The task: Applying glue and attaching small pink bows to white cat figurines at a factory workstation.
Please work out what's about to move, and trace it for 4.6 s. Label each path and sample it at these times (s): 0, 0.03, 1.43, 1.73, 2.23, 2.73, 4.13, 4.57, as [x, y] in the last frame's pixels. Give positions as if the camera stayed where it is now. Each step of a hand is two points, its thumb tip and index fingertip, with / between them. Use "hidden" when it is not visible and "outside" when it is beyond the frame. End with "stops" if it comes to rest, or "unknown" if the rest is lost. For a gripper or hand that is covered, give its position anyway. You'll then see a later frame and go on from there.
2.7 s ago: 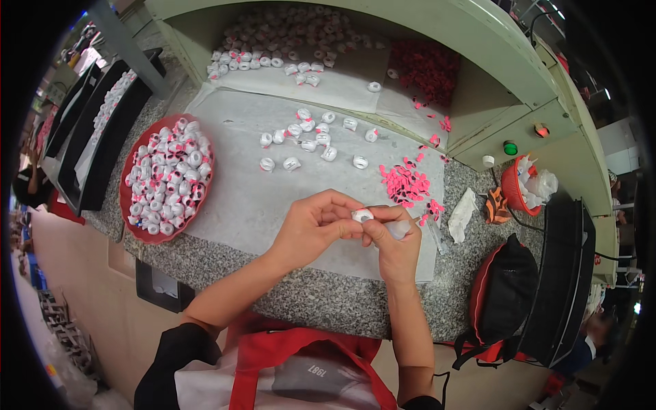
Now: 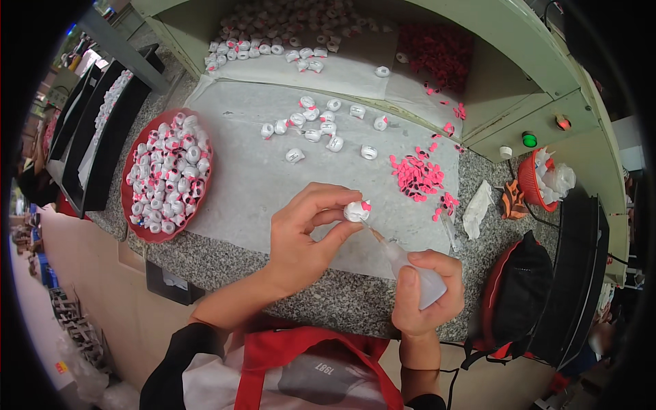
translucent glue squeeze bottle: [418, 281] [418, 281] [433, 204] [440, 214] [413, 236] [412, 242] [416, 233] [383, 238]
white cat figurine: [357, 211] [357, 211] [358, 211] [366, 211] [363, 217] [371, 218] [375, 225] [275, 185]
left hand: [353, 224]/[354, 194] [354, 225]/[354, 194] [357, 225]/[357, 195] [362, 223]/[361, 194] [360, 225]/[365, 201] [359, 227]/[370, 199] [362, 232]/[365, 216] [269, 192]/[274, 177]
right hand: [398, 268]/[417, 256] [399, 268]/[417, 256] [426, 202]/[431, 195] [426, 206]/[431, 200] [374, 230]/[383, 222] [375, 231]/[388, 223] [378, 230]/[386, 215] [352, 229]/[357, 220]

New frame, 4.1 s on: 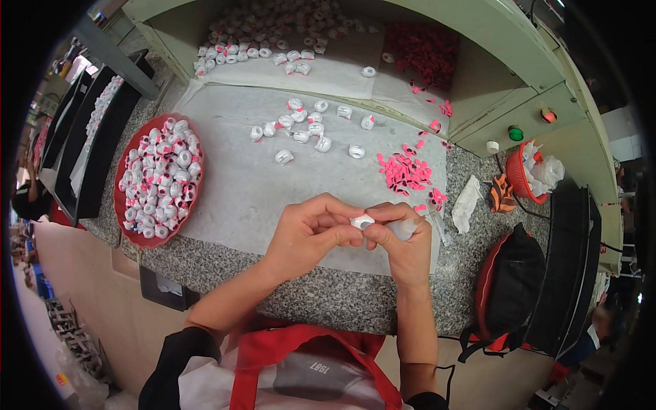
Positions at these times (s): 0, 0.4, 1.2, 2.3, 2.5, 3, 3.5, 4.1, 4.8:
translucent glue squeeze bottle: [403, 229] [371, 234] [419, 224] [402, 277] [405, 276] [478, 212] [376, 243] [425, 224] [409, 271]
crumpled white tissue: [466, 204] [466, 204] [466, 204] [466, 204] [466, 204] [464, 200] [343, 210] [467, 201] [467, 201]
white cat figurine: [362, 221] [269, 185] hidden hidden hidden hidden hidden hidden hidden
white cat figurine: [284, 157] [284, 157] [342, 188] [349, 214] [345, 209] [354, 217] [355, 215] stops
left hand: [351, 230]/[353, 214] [258, 194]/[262, 179] [328, 190]/[344, 168] [344, 225]/[352, 199] [341, 223]/[349, 195] [350, 231]/[358, 195] [351, 228]/[355, 206] [354, 230]/[356, 198] [351, 227]/[354, 197]
right hand: [366, 227]/[373, 212] [340, 227]/[345, 218] [408, 234]/[427, 205] [386, 263]/[403, 250] [388, 265]/[404, 252] [464, 210]/[477, 206] [366, 230]/[372, 220] [428, 228]/[446, 203] [396, 259]/[410, 242]

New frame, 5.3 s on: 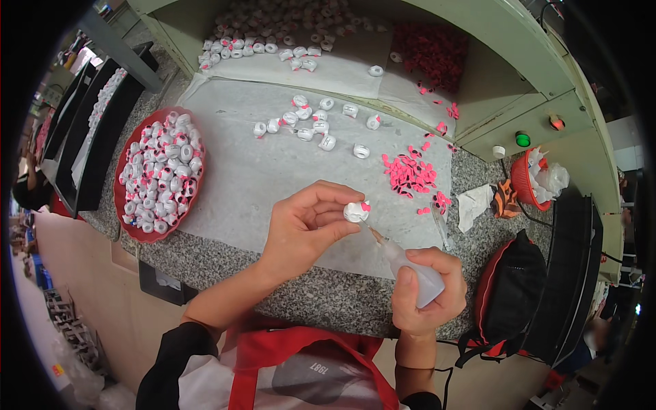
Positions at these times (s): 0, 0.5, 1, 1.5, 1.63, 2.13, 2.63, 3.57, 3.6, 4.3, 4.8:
translucent glue squeeze bottle: [417, 278] [418, 281] [416, 278] [421, 193] [410, 195] [407, 235] [414, 240] [416, 237] [416, 236] [382, 236] [402, 235]
white cat figurine: [356, 212] [358, 214] [357, 212] [354, 202] [352, 199] [360, 211] [368, 220] [370, 225] [370, 224] [200, 164] hidden
white cat figurine: [259, 129] [259, 129] [259, 129] [259, 129] [259, 129] [259, 129] [259, 129] [259, 129] [259, 129] [259, 129] [290, 160]
small pink bow: hidden hidden hidden hidden hidden [360, 219] [374, 222] hidden hidden hidden hidden
left hand: [352, 226]/[356, 197] [350, 230]/[357, 200] [350, 228]/[357, 197] [348, 219]/[352, 190] [348, 215]/[351, 187] [352, 224]/[357, 197] [357, 230]/[368, 207] [358, 236]/[361, 213] [358, 234]/[360, 212] [202, 177]/[202, 166] [265, 131]/[268, 116]
right hand: [401, 265]/[419, 250] [402, 269]/[421, 254] [406, 265]/[419, 252] [416, 197]/[423, 190] [406, 198]/[414, 188] [367, 229]/[375, 221] [372, 233]/[383, 216] [374, 235]/[383, 218] [374, 234]/[382, 217] [351, 223]/[356, 214] [371, 223]/[381, 209]

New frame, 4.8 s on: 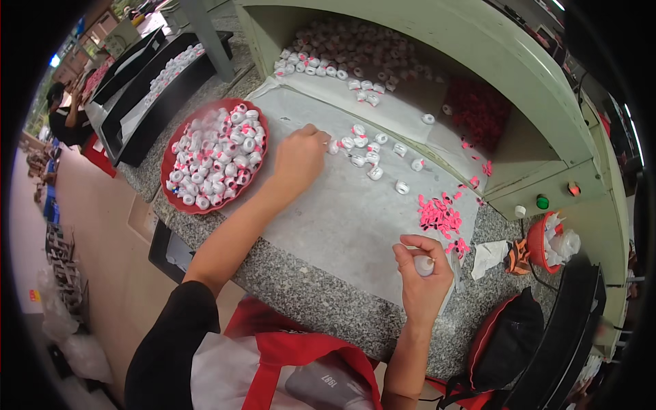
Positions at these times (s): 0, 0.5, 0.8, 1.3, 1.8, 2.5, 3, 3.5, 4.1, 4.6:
translucent glue squeeze bottle: [423, 265] [444, 279] [426, 302] [423, 297] [424, 298] [428, 299] [426, 297] [446, 235] [419, 268] [428, 273]
white cat figurine: [346, 179] [380, 228] [386, 228] [385, 228] [385, 227] [384, 225] [387, 231] [382, 218] [391, 235] [392, 245]
white cat figurine: [334, 147] [317, 147] stops
left hand: [324, 149]/[329, 136] [375, 239]/[389, 218] [378, 241]/[387, 216] [379, 239]/[386, 213] [378, 238]/[386, 213] [377, 241]/[385, 212] [379, 245]/[387, 218] [373, 234]/[384, 205] [381, 242]/[395, 224] [383, 253]/[397, 235]
right hand: [400, 250]/[411, 240] [430, 274]/[444, 255] [410, 292]/[430, 279] [407, 282]/[426, 272] [409, 282]/[426, 272] [415, 284]/[427, 275] [413, 284]/[423, 276] [430, 231]/[440, 234] [393, 252]/[400, 247] [398, 256]/[410, 253]

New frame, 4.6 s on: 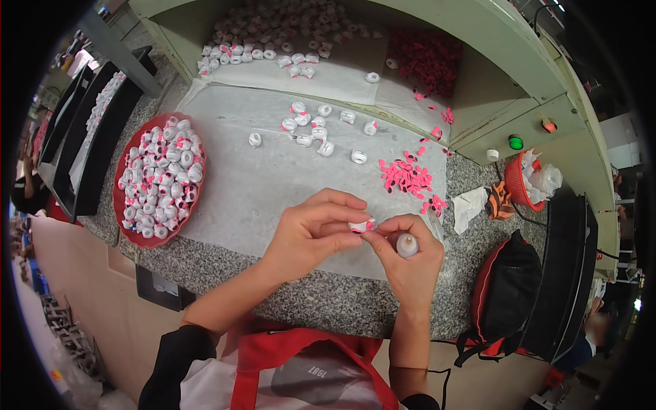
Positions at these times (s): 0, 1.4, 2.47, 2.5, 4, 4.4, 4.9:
translucent glue squeeze bottle: [407, 245] [405, 245] [469, 213] [475, 212] [411, 240] [501, 236] [502, 232]
crumpled white tissue: [468, 208] [468, 208] [471, 194] [468, 202] [386, 234] [463, 221] [461, 213]
white cat figurine: [360, 225] [364, 232] [344, 242] [353, 243] [367, 237] hidden hidden
small pink bow: [360, 231] hidden [345, 233] [354, 234] [367, 230] hidden hidden
left hand: [352, 236]/[363, 214] [349, 247]/[350, 226] [339, 256]/[341, 234] [345, 256]/[347, 234] [360, 248]/[362, 226] [181, 155]/[177, 145] [202, 143]/[196, 123]
right hand: [370, 235]/[382, 228] [361, 239]/[375, 233] [429, 213]/[436, 200] [449, 207]/[456, 198] [387, 231]/[383, 228] [480, 218]/[486, 213] [485, 225]/[503, 212]

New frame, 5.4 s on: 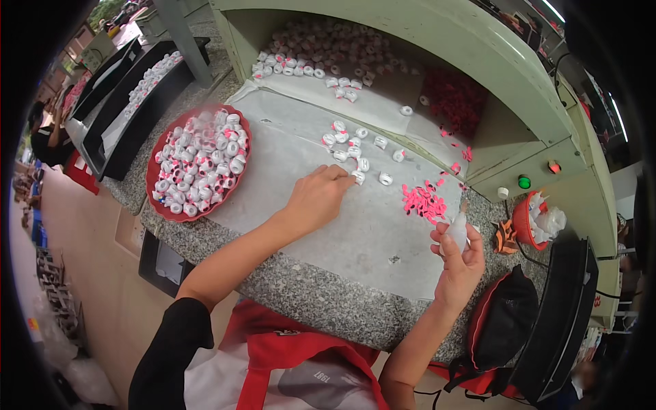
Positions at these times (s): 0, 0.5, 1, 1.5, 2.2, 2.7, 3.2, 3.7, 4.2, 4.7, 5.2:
translucent glue squeeze bottle: [457, 234] [451, 239] [447, 271] [421, 284] [420, 282] [419, 283] [421, 284] [432, 269] [424, 218] [412, 223] [412, 242]
white cat figurine: [358, 177] [370, 189] [379, 223] [381, 220] [379, 221] [379, 220] [379, 222] [376, 216] [370, 205] [379, 210] [378, 220]
small pink bow: hidden hidden hidden hidden hidden hidden hidden hidden hidden [400, 210] [375, 230]
left hand: [336, 186]/[348, 178] [361, 196]/[368, 189] [373, 234]/[384, 215] [373, 235]/[384, 205] [373, 235]/[385, 207] [370, 233]/[381, 208] [368, 238]/[379, 211] [368, 232]/[378, 205] [367, 220]/[373, 195] [369, 222]/[374, 198] [370, 231]/[381, 212]
right hand: [449, 235]/[463, 222] [439, 240]/[455, 221] [442, 264]/[453, 248] [406, 273]/[421, 263] [407, 270]/[421, 260] [408, 270]/[418, 262] [409, 271]/[424, 262] [423, 256]/[433, 250] [417, 218]/[426, 214] [407, 220]/[415, 212] [381, 236]/[390, 231]

